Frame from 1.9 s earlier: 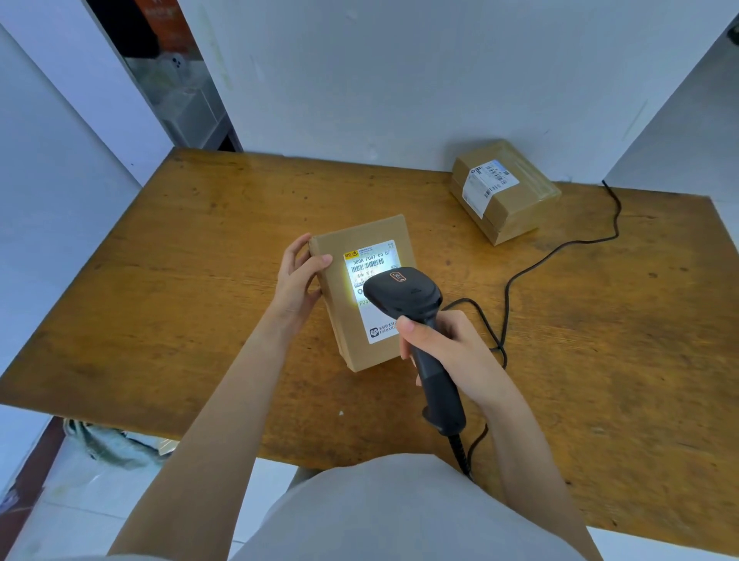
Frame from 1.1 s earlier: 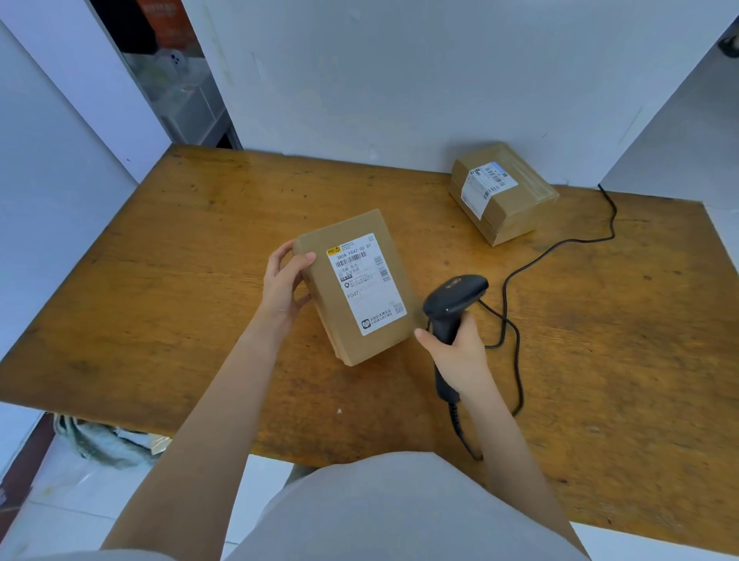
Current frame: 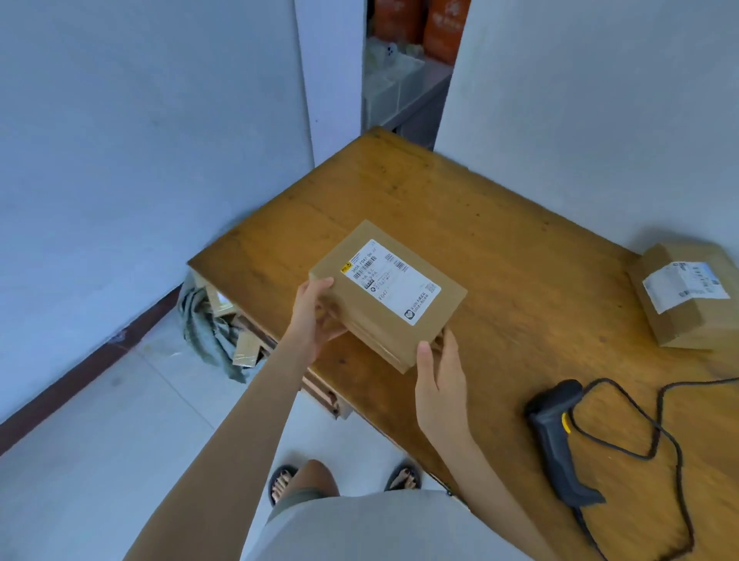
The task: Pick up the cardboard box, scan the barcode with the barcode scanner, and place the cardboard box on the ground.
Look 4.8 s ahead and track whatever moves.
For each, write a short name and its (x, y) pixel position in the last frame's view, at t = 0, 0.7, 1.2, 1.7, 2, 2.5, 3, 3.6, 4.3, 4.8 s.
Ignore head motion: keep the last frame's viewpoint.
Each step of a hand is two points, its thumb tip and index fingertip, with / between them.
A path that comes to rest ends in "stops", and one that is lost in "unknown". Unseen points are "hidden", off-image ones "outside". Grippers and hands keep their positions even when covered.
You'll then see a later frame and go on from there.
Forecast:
cardboard box with yellow-marked label: (388, 294) (176, 328) (170, 307) (252, 235) (286, 226) (286, 226) (286, 226) hidden hidden hidden
left hand: (334, 283)/(329, 283) outside/(14, 330) (36, 238)/(49, 260) (96, 128)/(116, 153) (139, 156)/(148, 174) (168, 179)/(177, 194) (215, 216)/(226, 225) (396, 351)/(405, 348) (580, 335)/(575, 333) (682, 355)/(669, 329)
right hand: (421, 342)/(438, 319) (104, 320)/(118, 291) (121, 246)/(128, 240) (152, 159)/(174, 159) (165, 145)/(185, 152) (160, 174)/(164, 176) (193, 234)/(211, 237) (376, 378)/(402, 376) (604, 376)/(615, 380) outside

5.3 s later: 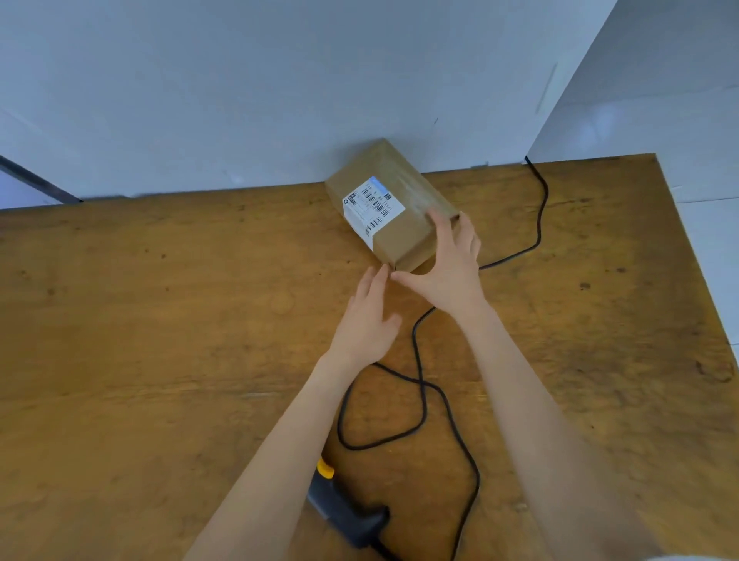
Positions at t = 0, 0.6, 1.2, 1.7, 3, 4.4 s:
cardboard box with blue-marked label: (390, 205) (358, 243) (219, 344) (187, 398) (206, 387) (191, 397)
black corded barcode scanner: (337, 504) (337, 504) (337, 504) (337, 504) outside (194, 531)
left hand: (394, 314)/(385, 263) (331, 339)/(329, 293) (115, 349)/(144, 342) (103, 410)/(129, 363) (119, 416)/(124, 380) (111, 422)/(117, 383)
right hand: (391, 272)/(432, 207) (343, 300)/(394, 263) (197, 423)/(242, 324) (181, 491)/(173, 387) outside (151, 550)/(184, 533)

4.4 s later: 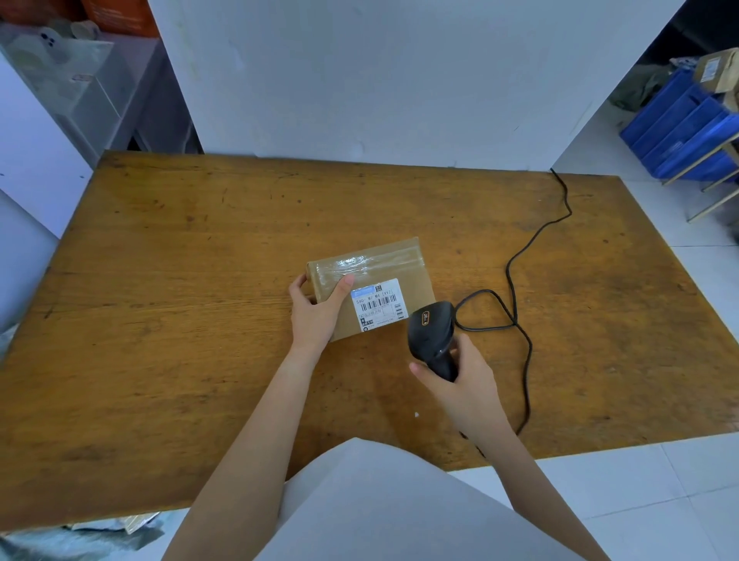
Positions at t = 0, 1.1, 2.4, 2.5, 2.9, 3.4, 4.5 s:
cardboard box with blue-marked label: (372, 288) (368, 299) (26, 559) outside outside outside outside
black corded barcode scanner: (438, 350) (465, 355) hidden hidden hidden hidden (464, 370)
left hand: (351, 276)/(309, 272) (355, 290)/(318, 298) outside outside outside outside outside
right hand: (411, 362)/(433, 349) (449, 336)/(476, 317) outside outside outside outside outside

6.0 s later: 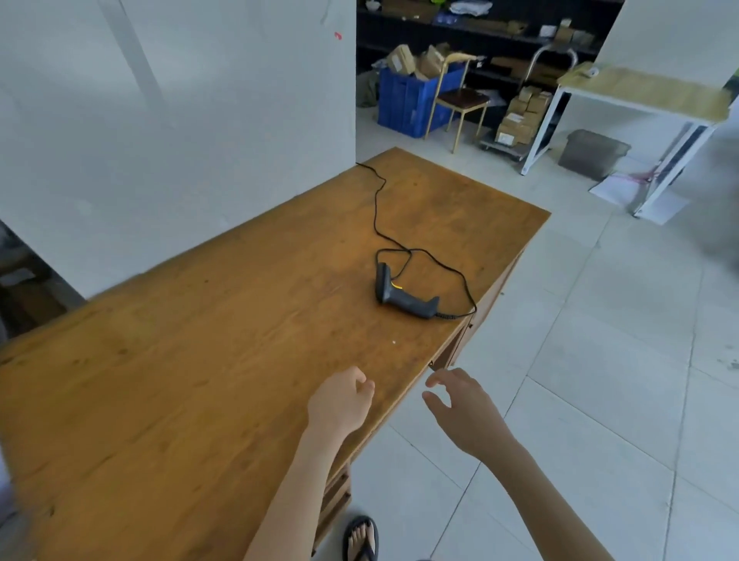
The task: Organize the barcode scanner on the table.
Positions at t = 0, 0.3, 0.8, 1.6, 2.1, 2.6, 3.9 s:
black corded barcode scanner: (401, 297) (401, 297) (404, 296) (402, 307) (398, 303) (378, 254) (381, 224)
left hand: (369, 372)/(364, 372) (383, 339)/(376, 341) (390, 278)/(379, 283) (393, 274)/(371, 286) (393, 268)/(360, 280) (374, 224)/(359, 234) (378, 202)/(354, 204)
right hand: (425, 387)/(424, 381) (420, 339)/(420, 340) (429, 257)/(427, 258) (425, 244)/(425, 248) (420, 244)/(419, 242) (427, 239)/(424, 241) (398, 194)/(395, 195)

